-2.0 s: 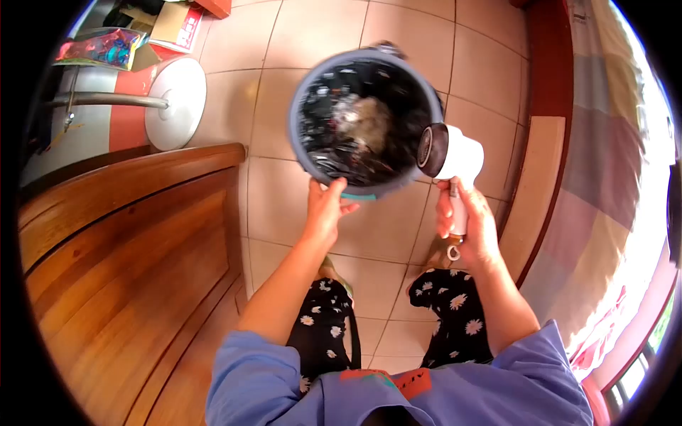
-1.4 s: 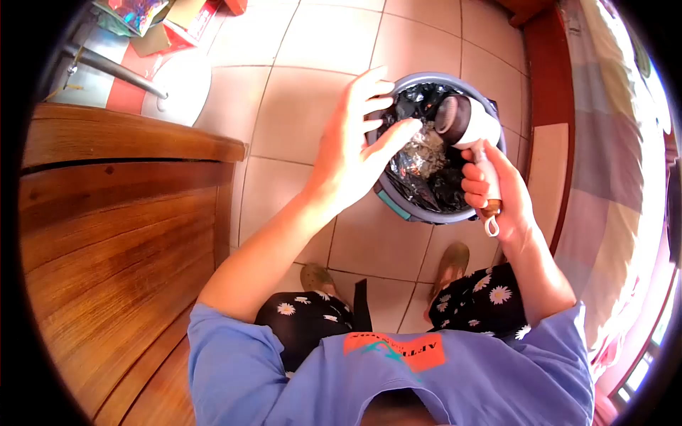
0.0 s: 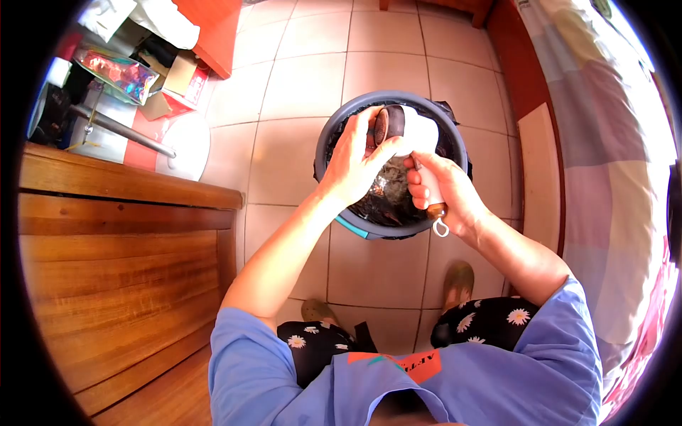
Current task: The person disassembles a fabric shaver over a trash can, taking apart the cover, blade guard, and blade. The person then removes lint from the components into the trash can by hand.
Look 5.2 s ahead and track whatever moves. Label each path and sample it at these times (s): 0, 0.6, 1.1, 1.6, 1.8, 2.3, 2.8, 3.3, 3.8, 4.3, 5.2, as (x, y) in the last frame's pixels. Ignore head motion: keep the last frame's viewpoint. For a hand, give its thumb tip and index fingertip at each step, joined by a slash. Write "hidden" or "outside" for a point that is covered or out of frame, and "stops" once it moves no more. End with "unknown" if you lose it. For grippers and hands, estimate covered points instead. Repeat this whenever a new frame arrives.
dark translucent shaver cover: (390, 126) (387, 128) (377, 125) (371, 127) (369, 128) (371, 130) (374, 132) (373, 134) (373, 133) (375, 136) (374, 131)
left hand: (401, 144)/(379, 111) (394, 147)/(381, 112) (386, 142)/(373, 109) (363, 125)/(373, 111) (360, 124)/(369, 111) (386, 140)/(362, 115) (390, 146)/(364, 122) (390, 154)/(366, 123) (390, 155)/(367, 120) stops
right hand: (418, 150)/(407, 163) (415, 153)/(407, 168) (420, 148)/(412, 164) (423, 149)/(417, 163) (421, 151)/(424, 163) (414, 160)/(434, 151) (416, 159)/(432, 147) (419, 160)/(435, 146) (419, 158)/(434, 145) stops

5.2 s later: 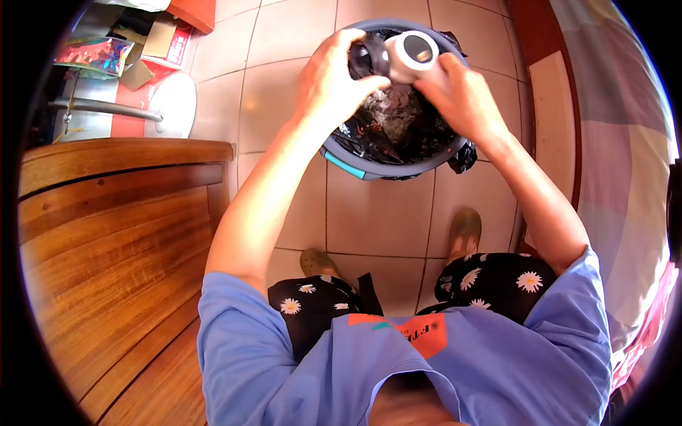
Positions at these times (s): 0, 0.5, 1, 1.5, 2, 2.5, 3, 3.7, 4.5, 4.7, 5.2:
white fabric shaver body: (422, 64) (439, 66) (436, 70) (444, 70) (439, 71) (437, 63) (421, 68) (412, 64) (418, 66) (435, 71) (451, 102)
dark translucent shaver cover: (367, 58) (353, 54) (357, 51) (371, 48) (367, 51) (361, 55) (362, 64) (363, 72) (357, 76) (354, 77) (364, 86)
white-rimmed metal mesh blade guard: hidden (400, 48) (414, 38) (424, 36) (404, 47) (398, 55) hidden hidden (403, 44) (418, 45) (432, 82)
left hand: (387, 85)/(361, 40) (360, 84)/(342, 32) (364, 84)/(347, 26) (383, 87)/(363, 19) (381, 89)/(360, 25) (381, 84)/(353, 30) (382, 86)/(354, 41) (380, 94)/(354, 49) (364, 97)/(340, 58) (358, 95)/(336, 55) (372, 102)/(351, 60)
right hand: (421, 81)/(438, 68) (441, 59)/(429, 74) (445, 62)/(413, 83) (453, 61)/(420, 87) (450, 64)/(419, 90) (432, 74)/(438, 85) (420, 92)/(437, 69) (418, 91)/(427, 67) (445, 82)/(438, 60) (473, 88)/(461, 67) (491, 108)/(477, 94)

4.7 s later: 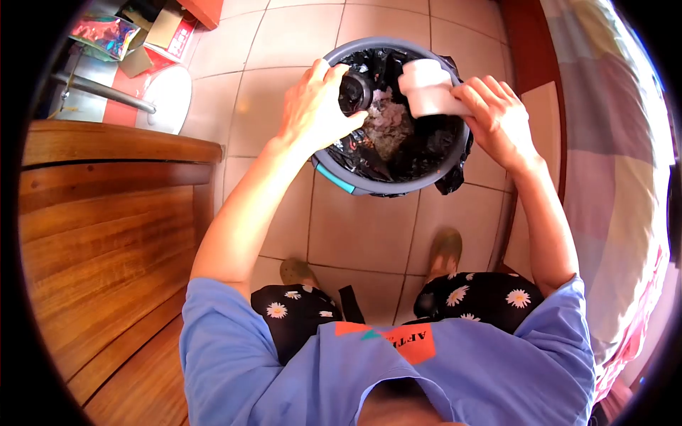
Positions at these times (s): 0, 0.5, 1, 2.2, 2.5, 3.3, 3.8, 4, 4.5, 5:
white fabric shaver body: (435, 94) (446, 125) (445, 116) (444, 92) (434, 91) (444, 87) (458, 93) (460, 95) (461, 95) (464, 77)
dark translucent shaver cover: (354, 92) (363, 102) (364, 104) (360, 77) (366, 80) hidden hidden hidden (392, 90) (379, 94)
white-rimmed metal mesh blade guard: (421, 67) (430, 104) (428, 90) (405, 79) (392, 79) (404, 71) (420, 73) (424, 76) (426, 76) (437, 59)
left hand: (356, 111)/(339, 68) (369, 118)/(353, 75) (368, 126)/(353, 83) (385, 85)/(384, 59) (387, 86)/(381, 63) (364, 101)/(368, 99) (376, 99)/(372, 94) (367, 112)/(366, 103) (379, 88)/(377, 85) (366, 75)/(366, 82)
right hand: (469, 114)/(460, 93) (484, 134)/(472, 120) (478, 133)/(469, 119) (457, 102)/(441, 107) (445, 100)/(433, 109) (452, 97)/(439, 103) (466, 102)/(450, 106) (470, 105)/(456, 113) (469, 105)/(454, 110) (454, 101)/(469, 93)

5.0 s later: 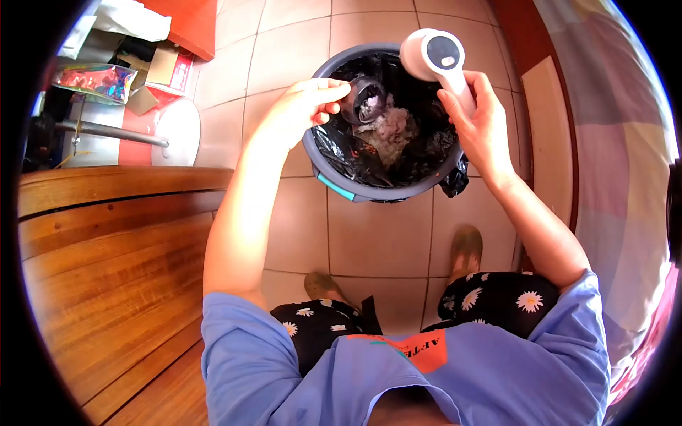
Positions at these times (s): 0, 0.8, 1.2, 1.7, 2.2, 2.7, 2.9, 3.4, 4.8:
white fabric shaver body: (443, 67) (419, 64) (426, 90) (428, 97) (419, 100) (419, 104) (421, 101) (432, 92) (447, 109)
dark translucent shaver cover: (363, 101) (361, 116) (355, 105) hidden hidden hidden hidden hidden (356, 53)
white-rimmed metal mesh blade guard: (411, 54) (394, 77) (386, 88) (391, 91) (382, 96) (383, 98) (385, 96) (394, 82) (425, 82)
left hand: (346, 86)/(349, 92) (344, 101)/(346, 104) (349, 99)/(352, 99) (378, 105)/(369, 75) (381, 95)/(375, 81) (379, 89)/(374, 83) (379, 91)/(372, 90) (365, 95)/(356, 93) (406, 114)/(383, 70)
right hand: (436, 94)/(453, 82) (422, 96)/(440, 71) (431, 103)/(431, 107) (442, 102)/(427, 110) (432, 104)/(417, 114) (431, 107)/(418, 117) (433, 105)/(421, 116) (449, 94)/(426, 109) (454, 103)/(438, 119)

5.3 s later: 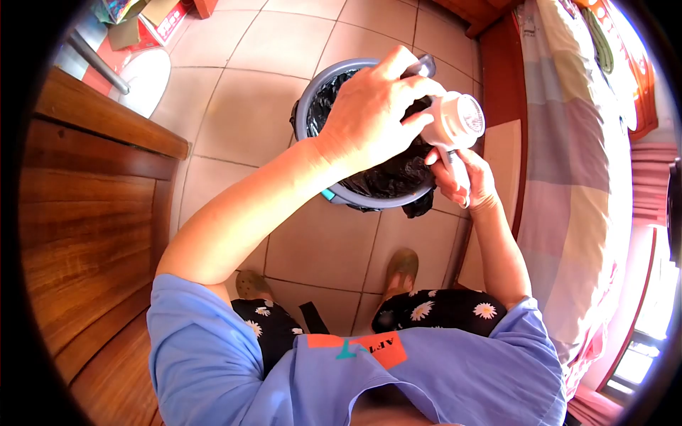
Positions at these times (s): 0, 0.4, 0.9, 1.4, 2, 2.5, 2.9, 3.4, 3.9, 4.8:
white fabric shaver body: (448, 143) (445, 141) (445, 145) (445, 127) (434, 127) (431, 128) (429, 130) (422, 130) (430, 122) (420, 135)
dark translucent shaver cover: (420, 68) (408, 69) (394, 68) (382, 74) (373, 79) (376, 79) (377, 79) (370, 68) hidden hidden
white-rimmed metal mesh blade guard: (467, 116) (463, 113) (443, 117) (417, 115) (397, 114) (395, 111) (395, 112) (389, 107) (401, 99) (388, 108)
left hand: (425, 114)/(434, 94) (412, 109)/(422, 94) (405, 112)/(412, 88) (395, 118)/(399, 96) (405, 139)/(381, 98) (405, 135)/(374, 102) (402, 136)/(373, 103) (397, 118)/(377, 90) (412, 80)/(382, 118) (397, 117)/(376, 95)
right hand: (462, 140)/(430, 160) (458, 140)/(433, 161) (451, 141)/(428, 157) (445, 137)/(441, 141) (437, 136)/(432, 143) (433, 135)/(431, 143) (427, 140)/(428, 147) (429, 134)/(417, 147) (427, 129)/(419, 142) (423, 136)/(413, 150)

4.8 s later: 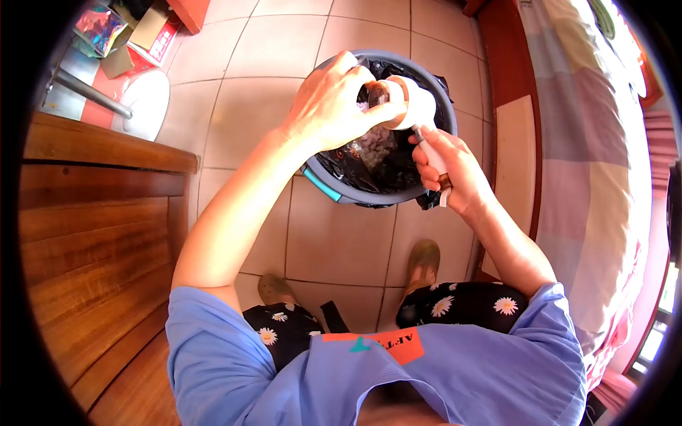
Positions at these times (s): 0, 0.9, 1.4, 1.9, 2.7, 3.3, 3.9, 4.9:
white fabric shaver body: (422, 124) (421, 120) (420, 120) (423, 122) (421, 119) (423, 108) (442, 99) (441, 91)
dark translucent shaver cover: hidden (357, 54) (364, 52) (365, 61) (331, 77) (338, 89) (328, 79) (359, 91)
white-rimmed metal mesh blade guard: (384, 100) (387, 95) (388, 98) (387, 98) (361, 76) (368, 93) (359, 80) (380, 100)
left hand: (394, 109)/(369, 87) (381, 112)/(373, 77) (386, 120)/(382, 70) (386, 118)/(377, 84) (363, 93)/(365, 67) (372, 111)/(364, 86) (363, 97)/(354, 73) (384, 115)/(371, 81)
right hand: (425, 124)/(417, 141) (428, 121)/(414, 139) (429, 124)/(414, 140) (430, 125)/(415, 141) (440, 122)/(420, 140) (429, 126)/(431, 128) (452, 113)/(439, 121) (439, 118)/(456, 98)

